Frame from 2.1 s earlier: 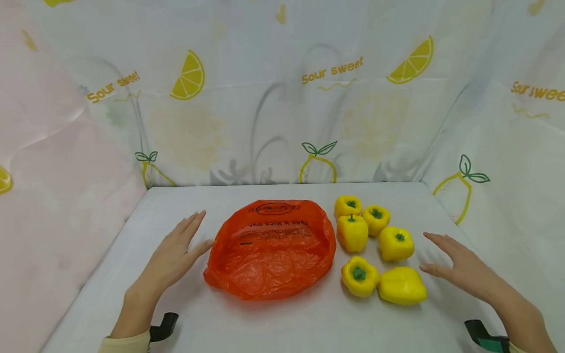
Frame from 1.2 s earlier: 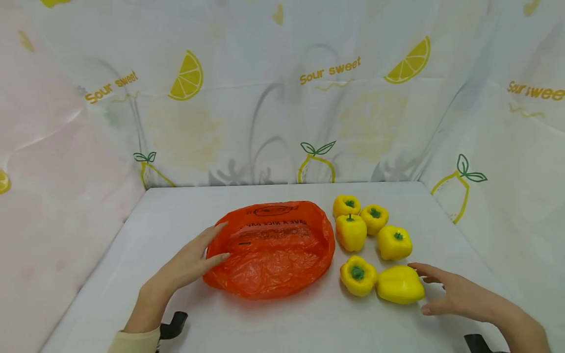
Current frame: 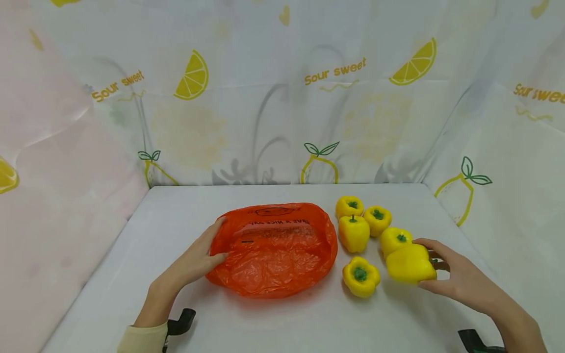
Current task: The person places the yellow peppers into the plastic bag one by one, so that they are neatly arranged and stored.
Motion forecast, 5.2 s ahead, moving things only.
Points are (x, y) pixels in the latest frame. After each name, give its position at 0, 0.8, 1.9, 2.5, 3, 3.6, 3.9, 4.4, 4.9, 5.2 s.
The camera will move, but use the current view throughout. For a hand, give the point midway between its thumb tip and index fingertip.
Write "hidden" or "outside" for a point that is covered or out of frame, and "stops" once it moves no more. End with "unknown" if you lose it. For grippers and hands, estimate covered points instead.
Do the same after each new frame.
yellow bell pepper: (411, 265) (361, 229) (272, 228) (251, 232) stops
right hand: (410, 261) (360, 225) (262, 228) (243, 229) (240, 230) (247, 230) (257, 234) (292, 234) (319, 237) (337, 248)

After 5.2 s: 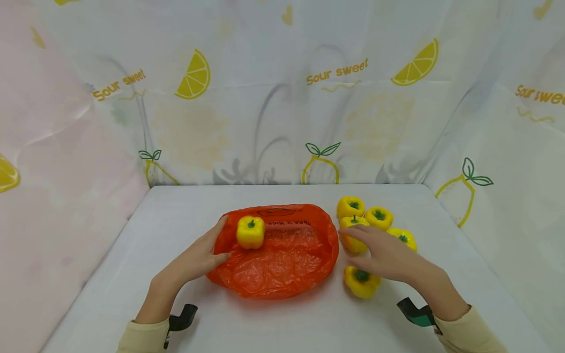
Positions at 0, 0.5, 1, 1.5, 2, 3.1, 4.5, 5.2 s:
yellow bell pepper: (362, 278) (362, 278) (361, 277) (360, 277) (358, 264) (309, 221) (277, 228) (279, 228)
right hand: (338, 249) (350, 273) (350, 280) (350, 278) (347, 264) (301, 220) (272, 224) (316, 206)

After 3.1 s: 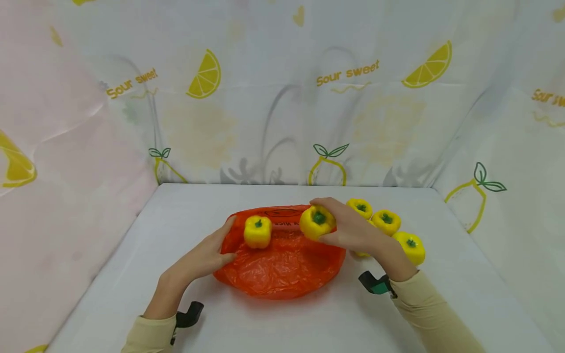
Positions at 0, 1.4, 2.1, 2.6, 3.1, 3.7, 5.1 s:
yellow bell pepper: (317, 223) (284, 228) stops
yellow bell pepper: (364, 236) (364, 236) (364, 236) (364, 236) (363, 240) (362, 228) (312, 224)
right hand: (308, 221) (279, 224) (323, 208) (351, 220) (351, 231) (355, 229) (303, 225)

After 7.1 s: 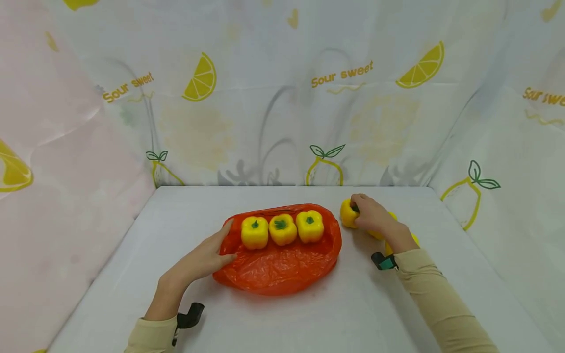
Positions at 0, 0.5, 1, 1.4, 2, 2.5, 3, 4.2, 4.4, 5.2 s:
yellow bell pepper: (352, 213) (350, 214) (346, 213) (344, 212) (328, 204) (285, 233) (255, 258) (249, 261) stops
right hand: (350, 216) (347, 211) (341, 213) (339, 214) (323, 208) (280, 239) (249, 264) (286, 237) (309, 222) (367, 214)

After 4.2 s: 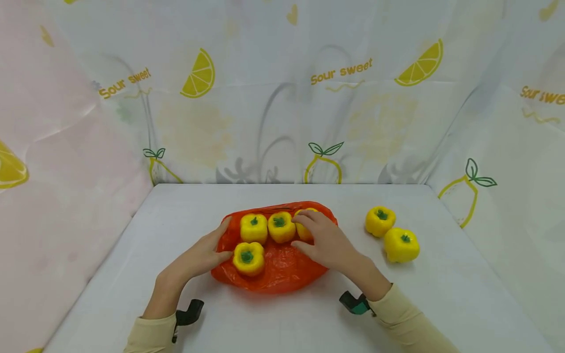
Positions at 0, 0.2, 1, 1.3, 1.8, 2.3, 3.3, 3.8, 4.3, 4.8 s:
yellow bell pepper: (380, 222) (380, 222) (378, 222) (377, 222) (369, 218) (349, 210) (282, 261) stops
right hand: (286, 234) (308, 220) (365, 212) (369, 217) (361, 214) (338, 209) (273, 261) (271, 263) (299, 245) (342, 230)

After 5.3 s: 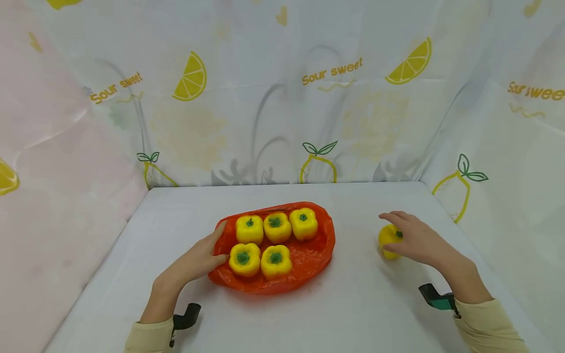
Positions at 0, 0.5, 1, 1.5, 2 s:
yellow bell pepper: (395, 241) (393, 242) (379, 237) (352, 224) (315, 234)
right hand: (377, 233) (385, 242) (371, 236) (344, 224) (310, 233)

